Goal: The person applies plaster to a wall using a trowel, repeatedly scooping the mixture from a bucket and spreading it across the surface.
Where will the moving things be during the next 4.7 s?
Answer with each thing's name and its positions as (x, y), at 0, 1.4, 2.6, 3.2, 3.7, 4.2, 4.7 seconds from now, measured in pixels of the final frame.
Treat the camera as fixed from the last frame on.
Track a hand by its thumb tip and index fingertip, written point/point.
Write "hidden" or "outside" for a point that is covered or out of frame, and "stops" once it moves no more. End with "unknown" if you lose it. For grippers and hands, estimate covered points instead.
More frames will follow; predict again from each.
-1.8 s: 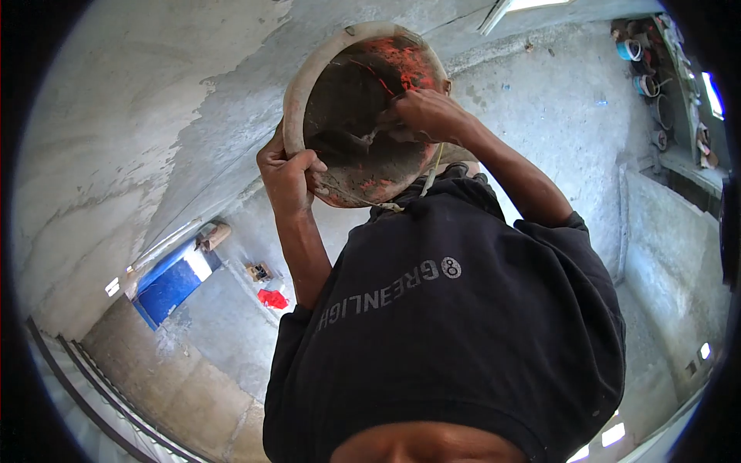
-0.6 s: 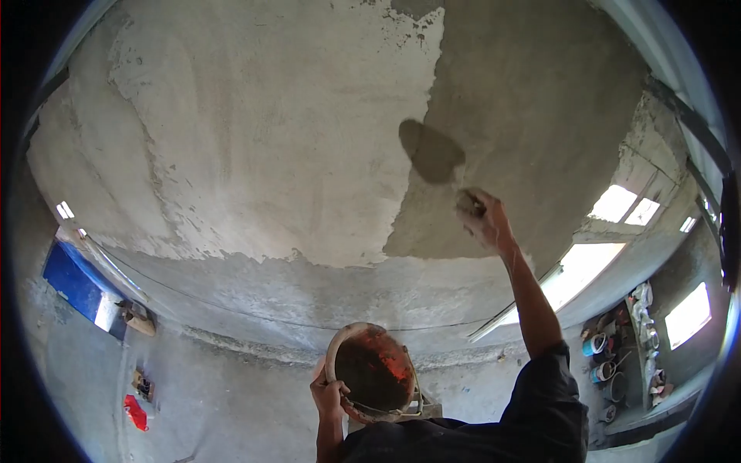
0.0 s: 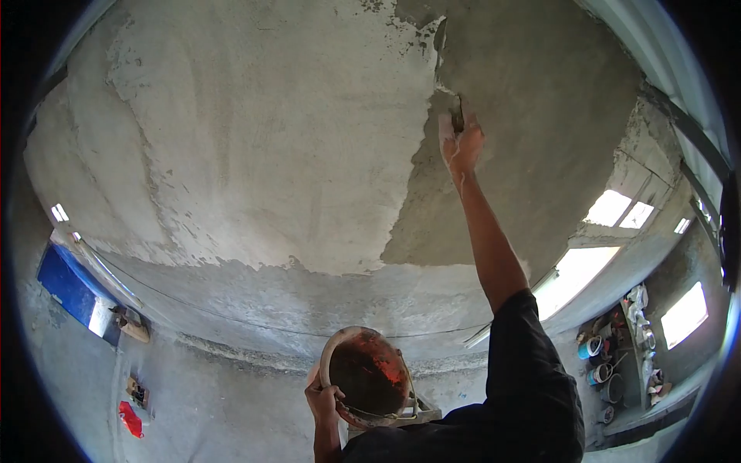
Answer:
pointed plastering trowel: (447, 76) (430, 65) (473, 64) (465, 76) (435, 115) (440, 129) (464, 77)
right hand: (441, 117)/(460, 99) (433, 110)/(443, 93) (477, 102)/(486, 86) (474, 118)/(478, 99) (452, 154)/(455, 133) (459, 167)/(459, 148) (478, 117)/(482, 98)

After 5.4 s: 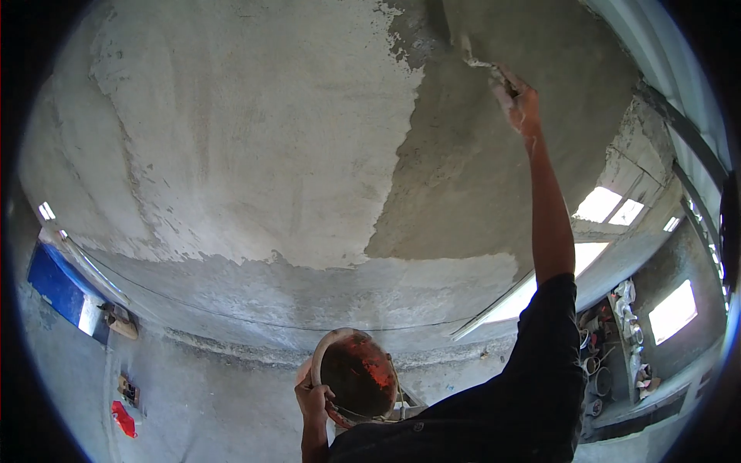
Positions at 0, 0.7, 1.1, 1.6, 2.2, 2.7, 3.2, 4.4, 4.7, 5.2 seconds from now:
plaster-stained orange bucket: (354, 377) (356, 379) (356, 378) (357, 379) (359, 378) (359, 378) (360, 378) (355, 379) (353, 374) (386, 384)
pointed plastering trowel: (468, 49) (452, 109) (442, 79) (413, 148) (404, 126) (425, 114) (446, 96) (419, 231) (415, 370) (413, 391)
left hand: (326, 392)/(322, 366) (328, 390)/(324, 365) (328, 389)/(326, 368) (328, 390)/(326, 367) (329, 390)/(329, 369) (329, 387)/(329, 368) (329, 387)/(330, 369) (325, 391)/(321, 369) (326, 382)/(322, 361) (352, 388)/(355, 378)
right hand: (491, 84)/(495, 70) (485, 136)/(482, 116) (466, 119)/(468, 101) (434, 180)/(434, 160) (427, 160)/(429, 138) (436, 158)/(441, 139) (450, 139)/(458, 120) (433, 259)/(438, 246) (422, 383)/(431, 381) (422, 409)/(421, 402)

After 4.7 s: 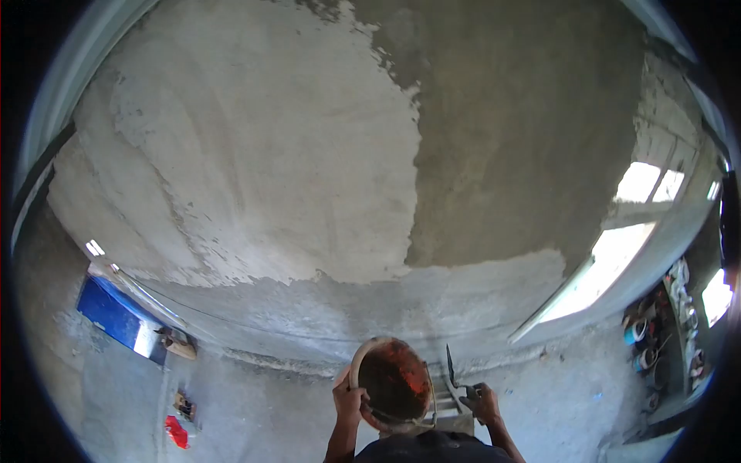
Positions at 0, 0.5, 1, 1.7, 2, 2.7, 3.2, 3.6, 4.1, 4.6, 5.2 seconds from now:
plaster-stained orange bucket: (390, 383) (426, 392) (431, 404) (421, 402) (427, 400) (434, 380) (434, 380) (430, 381) (443, 374) (439, 369) (427, 364)
pointed plastering trowel: (455, 377) (453, 398) (463, 422) (455, 417) (439, 418) (437, 363) (426, 360) (421, 381) (413, 383) (406, 372) (416, 385)
left hand: (363, 391)/(360, 371) (391, 397)/(396, 386) (399, 408)/(404, 391) (385, 403)/(383, 402) (397, 400)/(399, 395) (392, 376)/(395, 367) (392, 372)/(395, 363) (387, 375)/(393, 363) (395, 382)/(397, 375) (392, 379)/(394, 369) (375, 372)/(380, 361)
right hand: (461, 391)/(471, 388) (461, 417)/(462, 410) (462, 431)/(465, 428) (464, 430)/(465, 427) (450, 421)/(455, 420) (450, 377)/(454, 372) (444, 364)/(448, 358) (449, 388)/(448, 374) (432, 405)/(438, 397) (419, 401)/(423, 385) (437, 409)/(439, 394)

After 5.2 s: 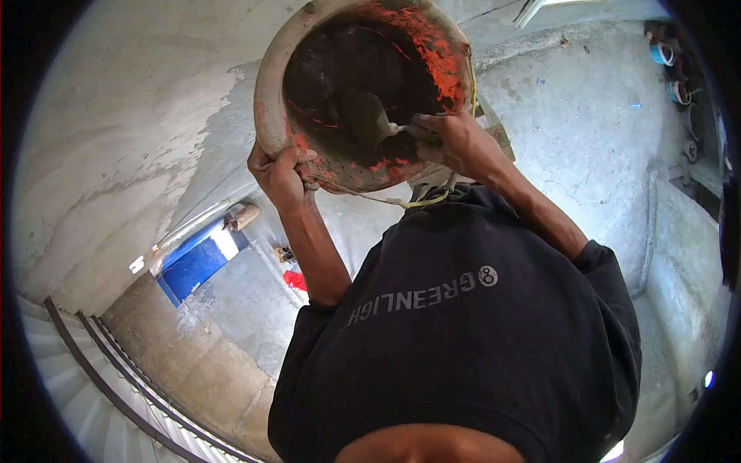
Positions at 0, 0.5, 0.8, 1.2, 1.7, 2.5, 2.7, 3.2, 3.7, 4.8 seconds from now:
plaster-stained orange bucket: (364, 93) (367, 95) (363, 97) (365, 82) (369, 105) (391, 101) (391, 101) (407, 105) (409, 107) (386, 143)
pointed plastering trowel: (377, 124) (356, 130) (355, 109) (345, 111) (369, 103) (400, 89) (401, 90) (420, 87) (414, 33) hidden
left hand: (297, 149)/(292, 131) (301, 157)/(296, 131) (299, 154)/(291, 134) (308, 143)/(299, 132) (337, 148)/(330, 131) (367, 128)/(348, 104) (369, 124)/(348, 102) (383, 126)/(364, 101) (386, 130)/(369, 108) (375, 171)/(360, 158)
right hand: (423, 148)/(417, 122) (411, 160)/(398, 129) (399, 144)/(396, 122) (387, 149)/(384, 119) (414, 135)/(410, 112) (430, 128)/(436, 107) (432, 126)/(438, 104) (446, 125)/(453, 106) (438, 82)/(457, 73) unknown

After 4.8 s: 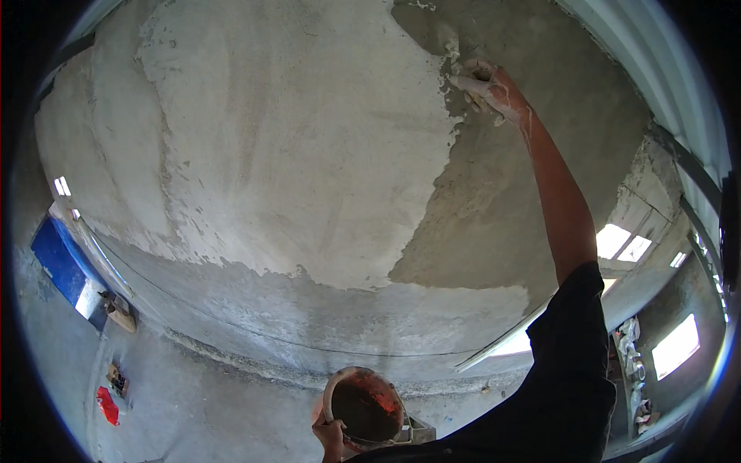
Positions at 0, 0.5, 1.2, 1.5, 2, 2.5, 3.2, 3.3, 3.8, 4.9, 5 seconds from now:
plaster-stained orange bucket: (362, 409) (362, 409) (352, 410) (352, 410) (362, 397) (357, 357) (395, 356) (398, 358) (394, 367) stops
pointed plastering trowel: (440, 41) (437, 42) (451, 40) (400, 52) (444, 46) (453, 26) (441, 76) (434, 115) (426, 67) (424, 35) (406, 54)
left hand: (340, 423)/(333, 407) (337, 425)/(330, 414) (323, 428)/(318, 418) (323, 427)/(319, 418) (341, 406)/(335, 387) (326, 383)/(322, 358) (359, 377)/(358, 350) (360, 376)/(361, 351) (363, 381)/(360, 350) (359, 384)/(358, 356) (359, 385)/(358, 357)
right hand: (474, 74)/(461, 68) (452, 78)/(455, 68) (462, 78)/(462, 74) (423, 74)/(425, 80) (453, 82)/(462, 84) (465, 56)/(472, 57) (458, 109)/(466, 107) (454, 136)/(461, 134) (445, 91)/(452, 95) (438, 68)/(444, 70) (427, 77)/(434, 80)

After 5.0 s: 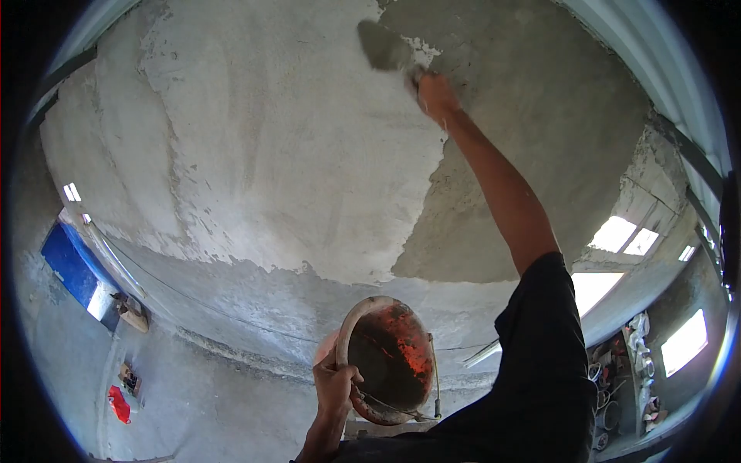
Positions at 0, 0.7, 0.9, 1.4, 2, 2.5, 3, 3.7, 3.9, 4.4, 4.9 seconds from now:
plaster-stained orange bucket: (383, 360) (379, 362) (379, 364) (378, 366) (372, 354) (387, 364) (396, 364) (406, 363) (397, 365) (376, 354) (362, 364)
pointed plastering trowel: (394, 54) (440, 79) (441, 68) (379, 135) (437, 366) (423, 380) (416, 388) (370, 386) (377, 382) (421, 267) (411, 35)
left hand: (353, 374)/(353, 347) (352, 374)/(350, 345) (351, 375)/(351, 348) (349, 377)/(349, 350) (342, 369)/(342, 342) (357, 371)/(358, 339) (370, 370)/(374, 337) (379, 363)/(384, 334) (360, 365)/(365, 341) (341, 359)/(341, 341) (336, 372)/(334, 354)
right hand: (415, 76)/(423, 78) (445, 107)/(454, 110) (448, 99)/(454, 104) (406, 158)/(413, 150) (463, 380)/(463, 375) (433, 381)/(437, 377) (429, 389)/(435, 384) (398, 391)/(401, 386) (406, 396)/(400, 389) (446, 309)/(441, 294) (431, 81)/(433, 73)

